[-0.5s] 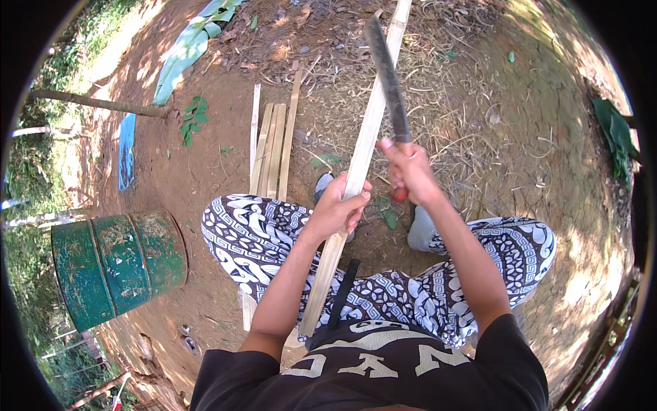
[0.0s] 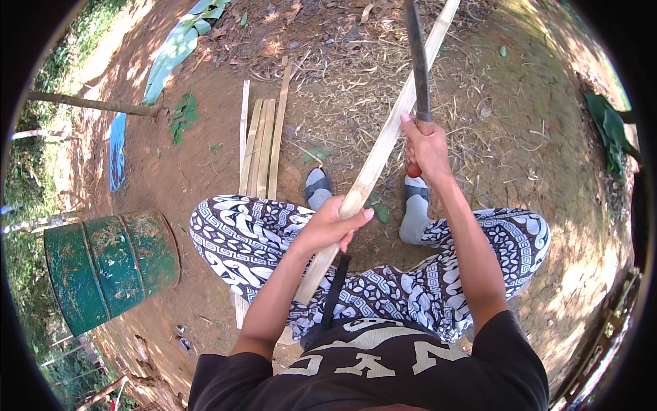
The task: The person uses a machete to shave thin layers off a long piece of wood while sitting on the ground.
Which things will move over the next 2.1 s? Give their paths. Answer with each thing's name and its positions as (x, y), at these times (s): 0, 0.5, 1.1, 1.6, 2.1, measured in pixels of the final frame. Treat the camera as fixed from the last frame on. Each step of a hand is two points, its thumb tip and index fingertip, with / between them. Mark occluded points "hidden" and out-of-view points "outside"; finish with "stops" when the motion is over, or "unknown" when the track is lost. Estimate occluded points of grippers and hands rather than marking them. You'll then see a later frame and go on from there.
long pale bamboo strip: (381, 152) (360, 142) (353, 154) (345, 139) (357, 147)
machete with reddish handle: (422, 84) (331, 160) (451, 105) (329, 154) (459, 96)
left hand: (371, 212)/(366, 214) (356, 193)/(355, 196) (345, 212)/(345, 218) (353, 185)/(347, 190) (352, 215)/(351, 215)
right hand: (400, 120)/(415, 140) (387, 179)/(388, 173) (449, 133)/(451, 133) (387, 166)/(387, 162) (453, 122)/(457, 122)

